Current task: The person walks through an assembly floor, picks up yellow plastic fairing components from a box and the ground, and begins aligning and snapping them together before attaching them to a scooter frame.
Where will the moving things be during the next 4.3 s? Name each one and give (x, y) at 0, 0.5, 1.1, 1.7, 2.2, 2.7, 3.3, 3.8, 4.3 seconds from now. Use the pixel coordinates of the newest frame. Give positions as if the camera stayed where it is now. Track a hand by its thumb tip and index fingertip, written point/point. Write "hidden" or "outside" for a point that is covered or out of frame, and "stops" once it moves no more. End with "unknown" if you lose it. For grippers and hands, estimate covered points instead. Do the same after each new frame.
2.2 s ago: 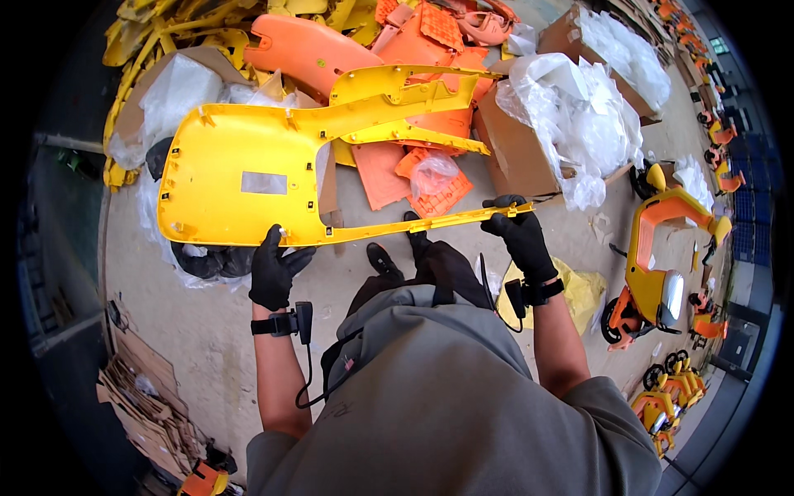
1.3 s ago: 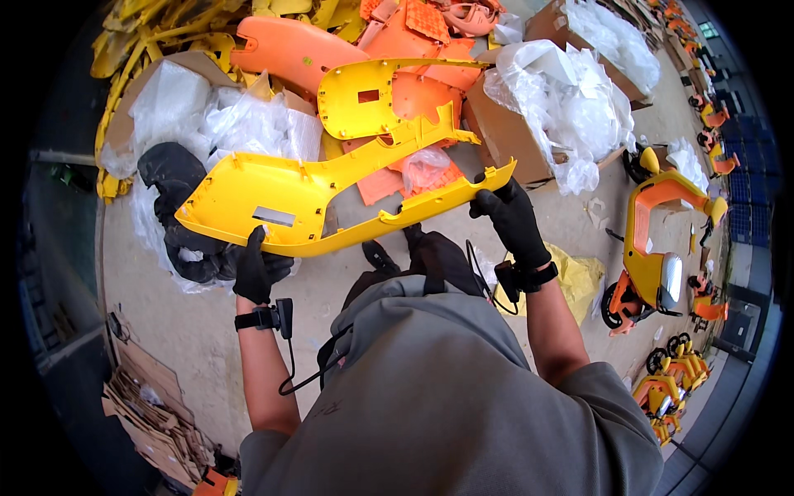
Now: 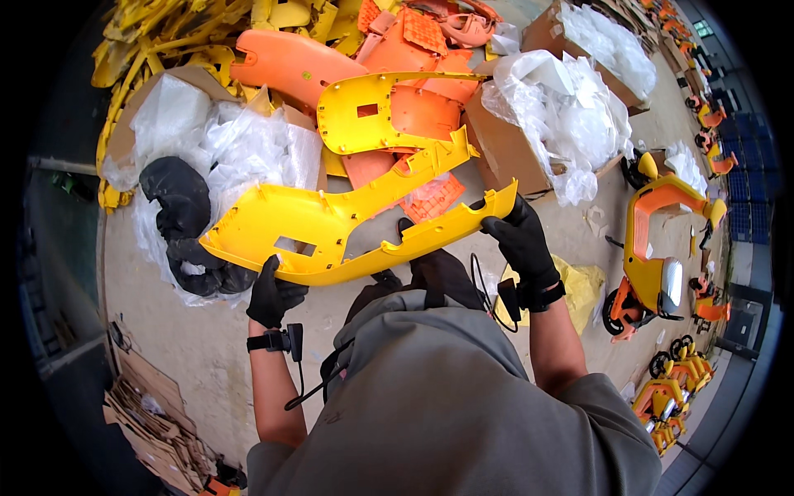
large yellow forked fairing panel: (316, 226) (319, 225) (308, 219) (291, 202) (235, 160) (209, 149) (266, 173) (280, 183) (263, 186)
left hand: (275, 256)/(294, 265) (274, 252)/(294, 262) (274, 250)/(293, 259) (265, 251)/(281, 251) (228, 268)/(235, 252) (202, 278)/(212, 258) (218, 257)/(229, 240) (228, 249)/(247, 244) (241, 245)/(257, 241)
right hand: (485, 222)/(484, 193) (488, 216)/(487, 195) (490, 211)/(491, 184) (506, 224)/(512, 190) (515, 247)/(516, 224) (517, 242)/(522, 219) (507, 243)/(515, 212) (501, 219)/(509, 176) (519, 188)/(525, 140)

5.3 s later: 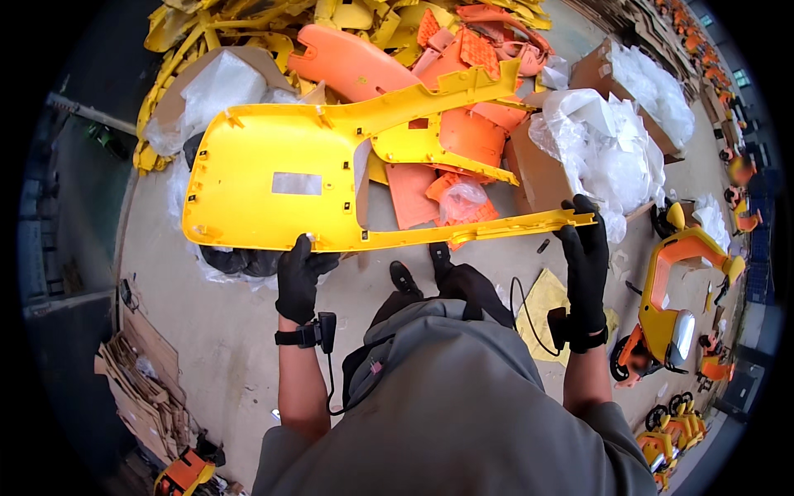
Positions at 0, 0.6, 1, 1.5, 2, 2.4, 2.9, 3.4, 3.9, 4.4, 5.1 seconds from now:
large yellow forked fairing panel: (323, 167) (314, 169) (314, 170) (317, 174) (290, 180) (297, 194) (366, 177) (371, 175) (359, 169) (410, 124) (455, 96)
left hand: (302, 236)/(321, 232) (303, 238)/(320, 233) (303, 236)/(319, 231) (295, 238)/(313, 234) (276, 242)/(290, 237) (292, 246)/(305, 244) (344, 234)/(359, 235) (346, 227)/(364, 231) (329, 229)/(348, 232) (324, 224)/(332, 216) (374, 214)/(343, 164)
right hand: (566, 228)/(578, 201) (566, 227)/(571, 204) (567, 225)/(569, 204) (563, 224)/(575, 195) (549, 228)/(555, 211) (469, 240)/(474, 214) (399, 260)/(394, 251) (391, 257)/(389, 252) (400, 237)/(404, 222) (516, 162)/(513, 173) (550, 156)/(548, 149)

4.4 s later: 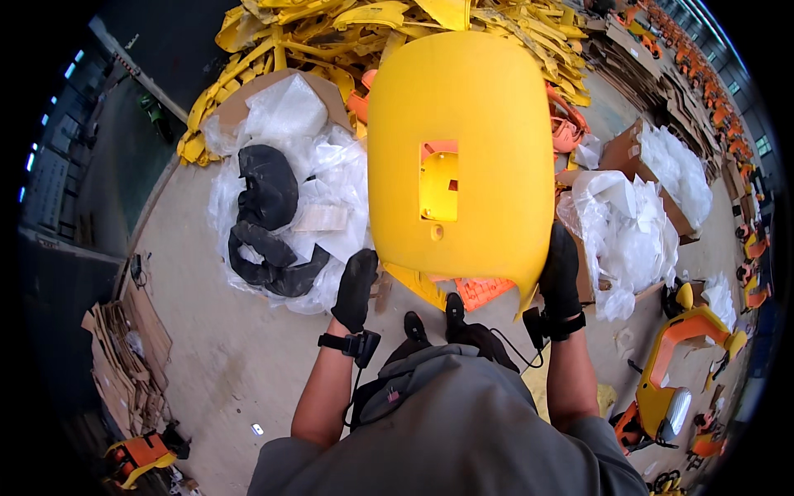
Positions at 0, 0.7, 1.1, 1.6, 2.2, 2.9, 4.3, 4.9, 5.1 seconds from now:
large yellow forked fairing panel: (462, 186) (503, 169) (503, 172) (512, 181) (579, 238) (619, 289) (315, 424) (239, 463) (224, 468)
left hand: (368, 258)/(374, 253) (422, 257)/(401, 209) (427, 250)/(409, 205) (438, 269)/(405, 206) (494, 299)/(486, 232) (552, 349)/(567, 283) (367, 481)/(324, 494) (331, 495)/outside outside
right hand: (544, 232)/(540, 240) (573, 229)/(571, 223) (566, 238)/(570, 223) (580, 245)/(576, 235) (614, 290)/(602, 270) (598, 262)/(590, 242) (361, 341)/(338, 321) (215, 388)/(220, 400) (193, 396)/(200, 406)

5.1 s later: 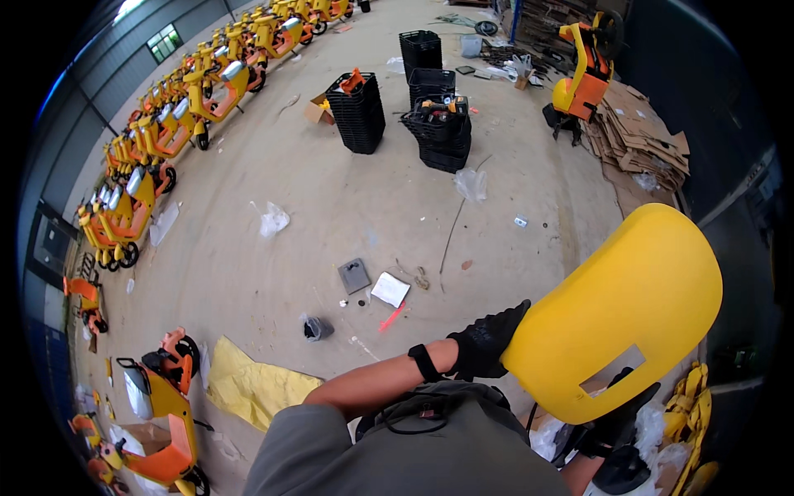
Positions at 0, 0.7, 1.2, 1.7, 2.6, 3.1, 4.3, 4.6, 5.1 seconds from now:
large yellow forked fairing panel: (608, 325) (495, 199) (315, 214) (293, 171) (272, 134) (221, 158) (233, 82) (251, 77) (268, 67)
left hand: (508, 366)/(523, 303) (437, 280)/(418, 234) (339, 262)/(342, 257) (340, 209)/(333, 199) (291, 149)/(302, 145) (251, 167)/(251, 170) (222, 100)/(213, 96) (240, 88)/(236, 78) (255, 76)/(257, 65)
right hand: (647, 386)/(637, 368) (572, 216)/(550, 210) (345, 215)/(347, 192) (323, 181)/(322, 165) (313, 124)/(308, 115) (254, 131)/(244, 127) (254, 70)/(258, 66) (256, 70)/(263, 68) (276, 55)/(276, 61)

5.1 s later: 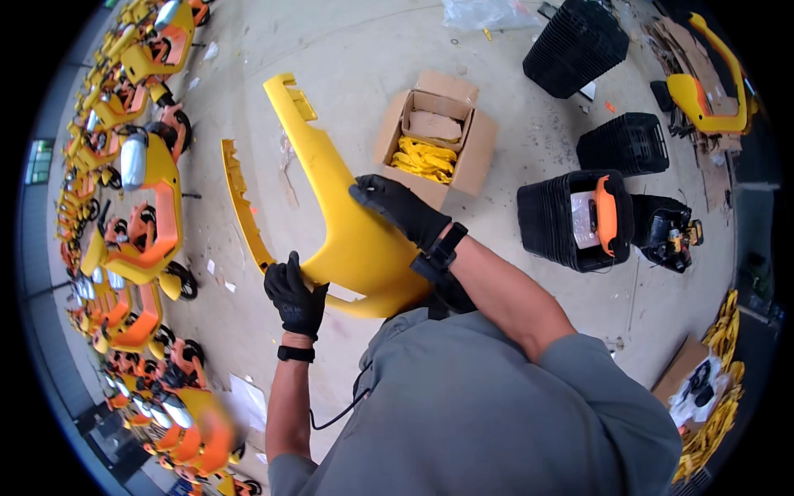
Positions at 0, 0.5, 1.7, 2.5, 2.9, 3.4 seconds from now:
large yellow forked fairing panel: (357, 248) (348, 138) (310, 98) (319, 32) (352, 36) (382, 38)
left hand: (321, 282)/(293, 255) (286, 152)/(277, 143) (336, 29)/(346, 49) (351, 12)/(344, 21) (393, 23)/(379, 28) (399, 65)/(389, 63)
right hand: (353, 189)/(350, 193) (345, 135)/(358, 138) (297, 105)/(310, 113) (345, 133)/(346, 133) (377, 140)/(375, 142) (376, 153)/(372, 154)

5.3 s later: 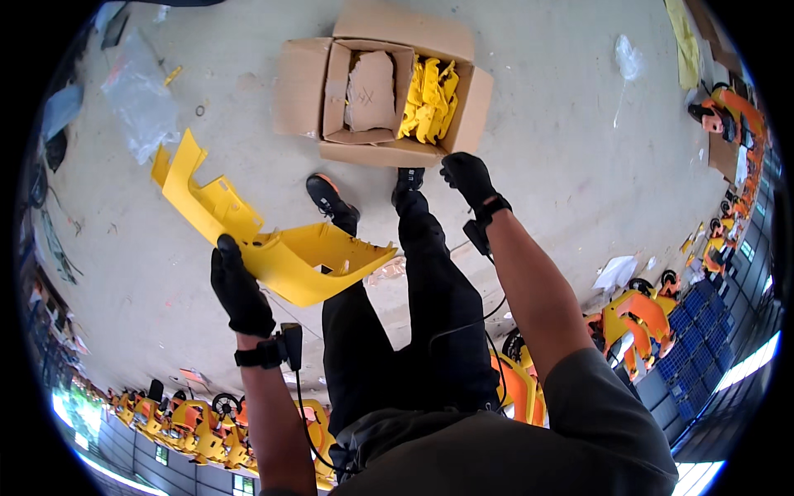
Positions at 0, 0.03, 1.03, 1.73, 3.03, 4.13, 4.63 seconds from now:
large yellow forked fairing panel: (295, 263) (300, 256) (330, 210) (317, 205) (319, 208) (289, 256) (297, 260)
torn cardboard sheet: (370, 91) (370, 91) (328, 97) (359, 96) stops
small yellow hooked cover piece: hidden hidden hidden (382, 72) (401, 105) (273, 194) (299, 188)
left hand: (224, 240)/(239, 234) (228, 239)/(244, 233) (289, 236)/(300, 243) (289, 227)/(302, 235) (290, 213)/(304, 226) (264, 235)/(275, 250) (272, 233)/(283, 247)
right hand: (445, 161)/(441, 166) (446, 157)/(442, 163) (340, 123)/(343, 117) (378, 102)/(380, 89) (431, 108)/(427, 109) (306, 235)/(304, 220) (309, 233)/(306, 205)

